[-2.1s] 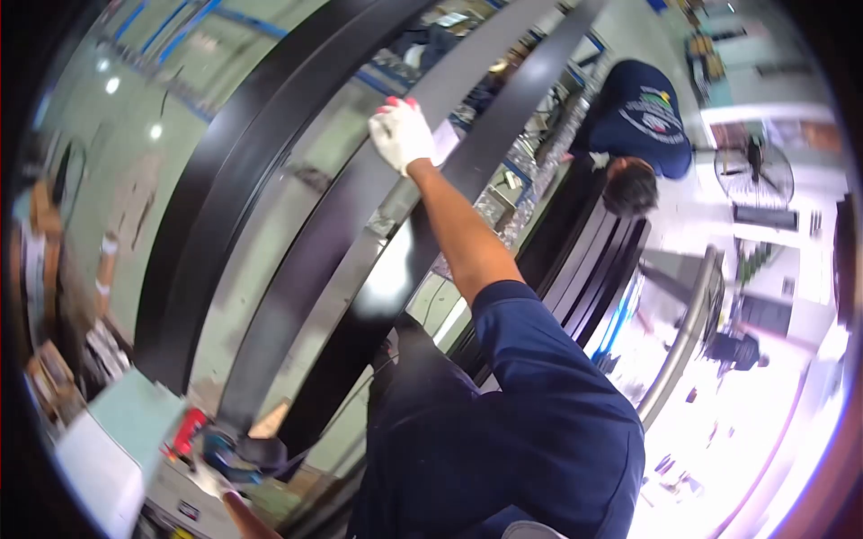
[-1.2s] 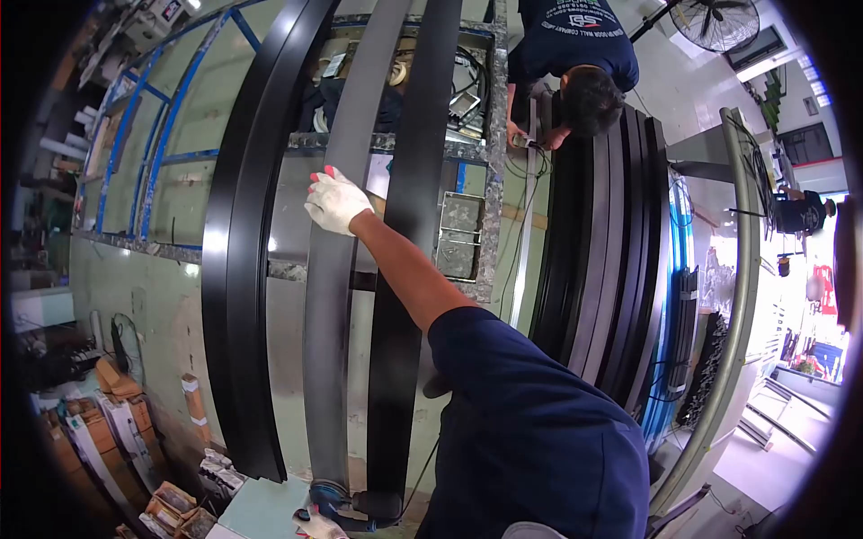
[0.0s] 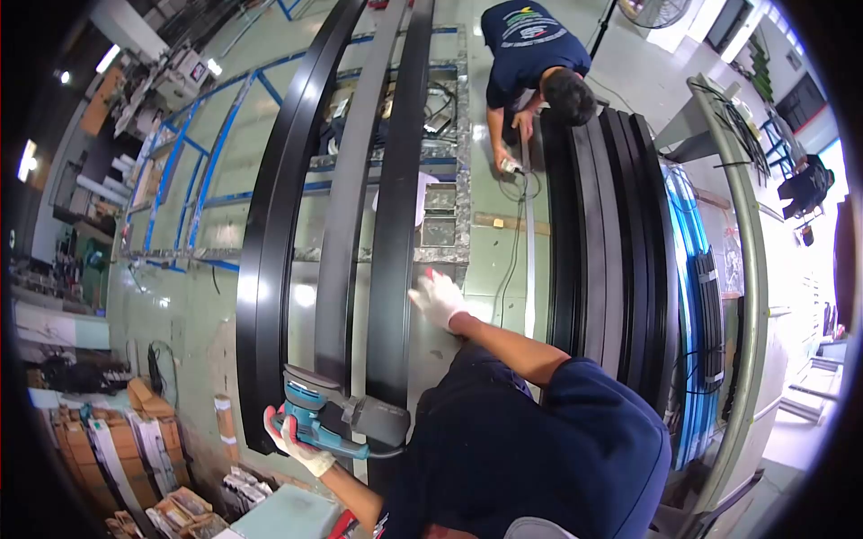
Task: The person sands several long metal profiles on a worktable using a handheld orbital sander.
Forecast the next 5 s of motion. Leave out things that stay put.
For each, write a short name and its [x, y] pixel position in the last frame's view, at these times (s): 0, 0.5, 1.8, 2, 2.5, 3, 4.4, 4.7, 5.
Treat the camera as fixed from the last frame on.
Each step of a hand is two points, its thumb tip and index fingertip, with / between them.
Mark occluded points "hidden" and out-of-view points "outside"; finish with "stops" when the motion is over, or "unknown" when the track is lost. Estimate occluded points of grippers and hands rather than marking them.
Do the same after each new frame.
teal corded orbital sander: [324, 415] [347, 418] [475, 433] [453, 443] [422, 451] [445, 444] [415, 436] [397, 448] [384, 456]
left hand: [286, 418]/[268, 407] [339, 420]/[313, 421] [473, 444]/[449, 428] [453, 452]/[426, 440] [423, 458]/[394, 451] [437, 447]/[411, 433] [413, 444]/[384, 433] [394, 453]/[369, 445] [383, 461]/[359, 458]
right hand: [411, 295]/[421, 280] [396, 462]/[381, 427] [621, 445]/[612, 422] [644, 412]/[637, 372] [526, 407]/[531, 403] [645, 439]/[647, 442] [767, 457]/[765, 467] [594, 403]/[599, 398] [547, 403]/[561, 393]

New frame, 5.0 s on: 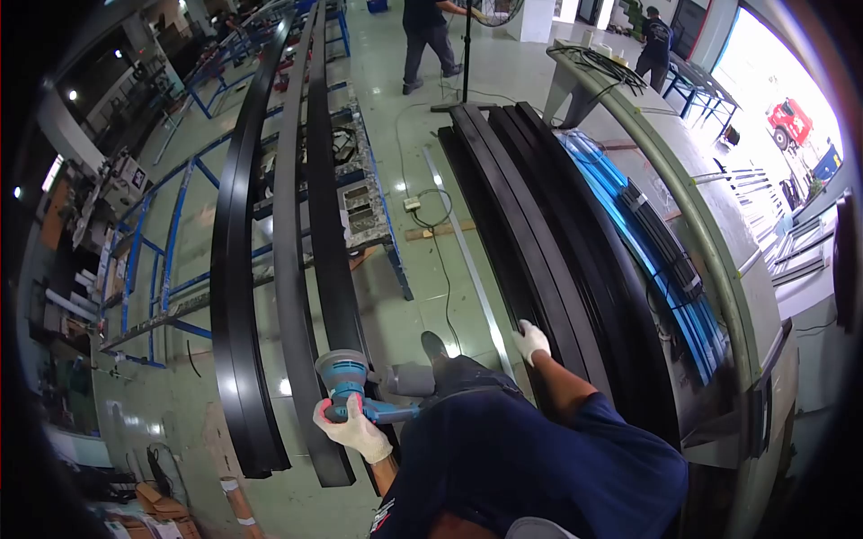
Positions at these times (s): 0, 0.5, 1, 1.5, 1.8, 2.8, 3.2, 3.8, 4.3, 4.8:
teal corded orbital sander: [351, 388] [363, 373] [378, 363] [411, 357] [414, 354] [474, 319] [500, 322] [468, 343] [497, 331] [488, 333]
left hand: [351, 396]/[328, 399] [365, 381]/[338, 381] [389, 376]/[357, 372] [410, 372]/[385, 359] [414, 368]/[388, 354] [466, 322]/[446, 310] [498, 328]/[474, 317] [456, 334]/[438, 330] [486, 325]/[472, 318] [478, 330]/[459, 323]
right hand: [510, 332]/[521, 322] [493, 377]/[492, 372] [501, 371]/[504, 373] [517, 376]/[517, 381] [521, 409]/[527, 408] [565, 395]/[562, 404] [573, 350]/[569, 355] [782, 319]/[794, 334] [815, 319]/[828, 329] [805, 316]/[811, 322]

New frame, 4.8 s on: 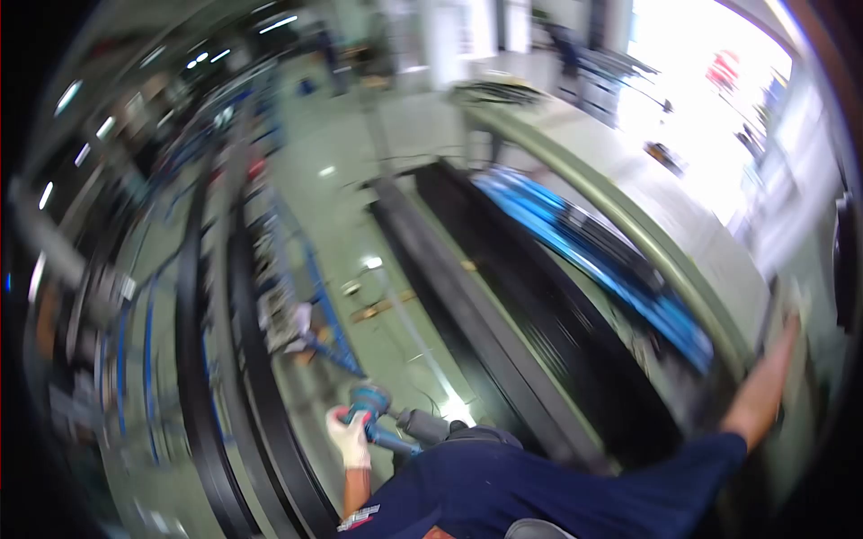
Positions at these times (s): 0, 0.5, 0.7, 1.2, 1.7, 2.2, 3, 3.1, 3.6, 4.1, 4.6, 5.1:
teal corded orbital sander: [375, 415] [364, 412] [325, 444] [303, 481] [265, 535] outside outside outside [272, 528] [274, 515] [289, 535] [255, 484]
left hand: [363, 414]/[346, 410] [359, 416]/[339, 413] [319, 446]/[296, 445] [310, 482]/[297, 494] [260, 538]/outside outside outside outside [257, 515]/[254, 518] [251, 495]/[247, 500] [266, 519]/[263, 526] [232, 461]/[227, 464]
right hand: [784, 273]/[795, 273] [618, 356]/[623, 355] [521, 413]/[523, 420] [343, 501]/[325, 475] outside/[296, 535] outside outside outside outside/[282, 537] outside outside [382, 500]/[378, 493]

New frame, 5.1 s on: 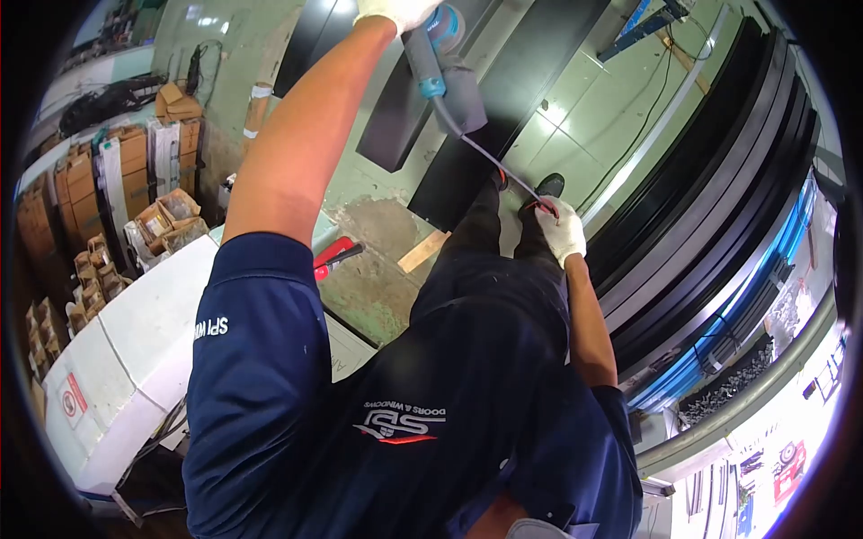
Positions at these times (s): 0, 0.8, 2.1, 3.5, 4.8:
teal corded orbital sander: [434, 47] [415, 121] [442, 74] [369, 165] outside
left hand: outside [419, 70]/[397, 68] [443, 20]/[418, 21] [346, 124]/[332, 130] outside
right hand: [540, 213]/[543, 200] [535, 227]/[536, 220] [550, 214]/[551, 211] [573, 223]/[569, 216] [626, 142]/[624, 140]

